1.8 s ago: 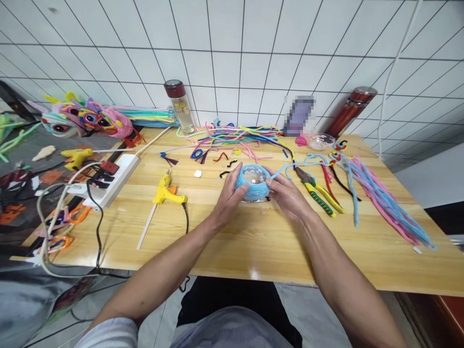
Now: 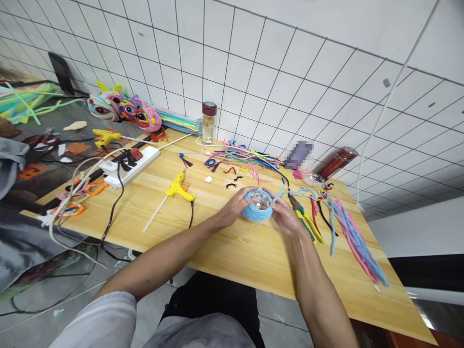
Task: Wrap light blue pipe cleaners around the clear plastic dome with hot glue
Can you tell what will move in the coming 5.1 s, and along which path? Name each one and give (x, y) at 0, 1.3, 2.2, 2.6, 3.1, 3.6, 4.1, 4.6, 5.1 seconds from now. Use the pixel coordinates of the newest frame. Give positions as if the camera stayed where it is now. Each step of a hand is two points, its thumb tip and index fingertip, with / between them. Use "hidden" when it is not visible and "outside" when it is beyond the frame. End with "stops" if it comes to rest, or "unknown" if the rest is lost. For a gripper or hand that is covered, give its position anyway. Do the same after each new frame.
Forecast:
clear plastic dome wrapped in light blue pipe cleaners: (257, 205) (257, 204) (259, 202) (257, 203) (257, 205) (255, 205) (254, 206) (249, 198) (248, 196)
left hand: (254, 198)/(259, 189) (259, 214)/(257, 190) (264, 218)/(258, 187) (262, 221)/(256, 188) (255, 206)/(256, 188) (253, 206)/(254, 188) (254, 215)/(255, 191) (251, 208)/(247, 185) (252, 206)/(247, 182)
right hand: (269, 202)/(262, 190) (268, 204)/(262, 191) (271, 204)/(265, 187) (270, 204)/(263, 188) (269, 203)/(262, 189) (267, 202)/(261, 190) (266, 203)/(260, 191) (261, 208)/(261, 186) (256, 206)/(260, 184)

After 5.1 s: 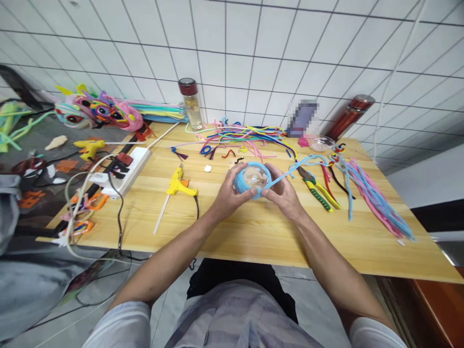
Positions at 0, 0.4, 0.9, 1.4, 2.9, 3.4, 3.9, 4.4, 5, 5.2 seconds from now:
clear plastic dome wrapped in light blue pipe cleaners: (253, 179) (183, 152) (112, 167) (200, 152) (224, 170) stops
yellow hot glue gun: (178, 185) (177, 184) (176, 183) (259, 185) (255, 188) stops
left hand: (259, 190)/(249, 165) (192, 171)/(162, 131) (135, 182)/(86, 157) (208, 166)/(189, 141) (229, 183)/(220, 160) stops
right hand: (263, 189)/(264, 163) (234, 189)/(234, 173) (187, 193)/(186, 183) (255, 198)/(254, 195) (253, 198)/(250, 201) (252, 199)/(251, 203) (253, 199)/(255, 204) (254, 200)/(250, 201) stops

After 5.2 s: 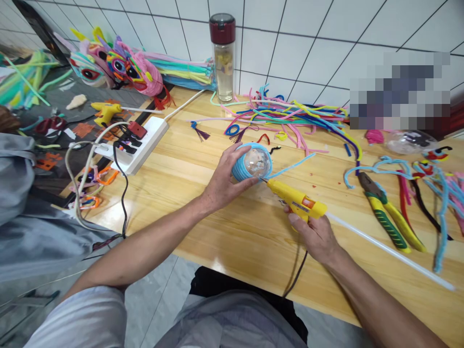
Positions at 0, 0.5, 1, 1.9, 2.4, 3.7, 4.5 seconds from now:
clear plastic dome wrapped in light blue pipe cleaners: (252, 163) (252, 163) (253, 163) (149, 99) (315, 172) (315, 181) (318, 183)
yellow hot glue gun: (298, 199) (297, 200) (297, 200) (200, 179) (194, 178) stops
right hand: (289, 214)/(279, 210) (287, 213)/(278, 210) (286, 212)/(281, 215) (205, 191)/(206, 172) (370, 221)/(360, 171) (331, 197)/(335, 176) (335, 198)/(338, 175)

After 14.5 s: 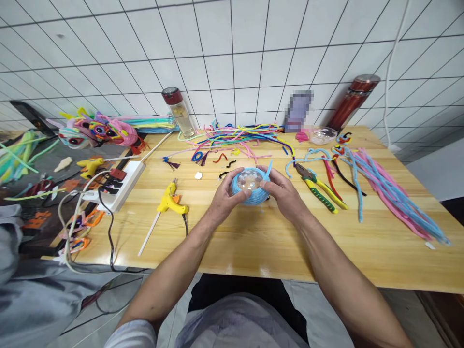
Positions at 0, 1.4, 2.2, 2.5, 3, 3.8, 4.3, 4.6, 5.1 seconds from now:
clear plastic dome wrapped in light blue pipe cleaners: (251, 186) (249, 183) (252, 186) (252, 186) (251, 183) (247, 183) (247, 182) (247, 183) (233, 181)
left hand: (251, 191)/(244, 170) (252, 190)/(241, 169) (255, 193)/(245, 171) (255, 194)/(245, 170) (254, 188)/(239, 169) (251, 189)/(237, 174) (250, 188)/(237, 173) (250, 188)/(237, 172) (234, 185)/(220, 167)
right hand: (258, 182)/(255, 168) (260, 177)/(256, 166) (260, 182)/(255, 168) (260, 183)/(254, 169) (261, 181)/(258, 167) (253, 183)/(255, 170) (253, 184)/(256, 170) (254, 184)/(256, 171) (271, 175)/(273, 159)

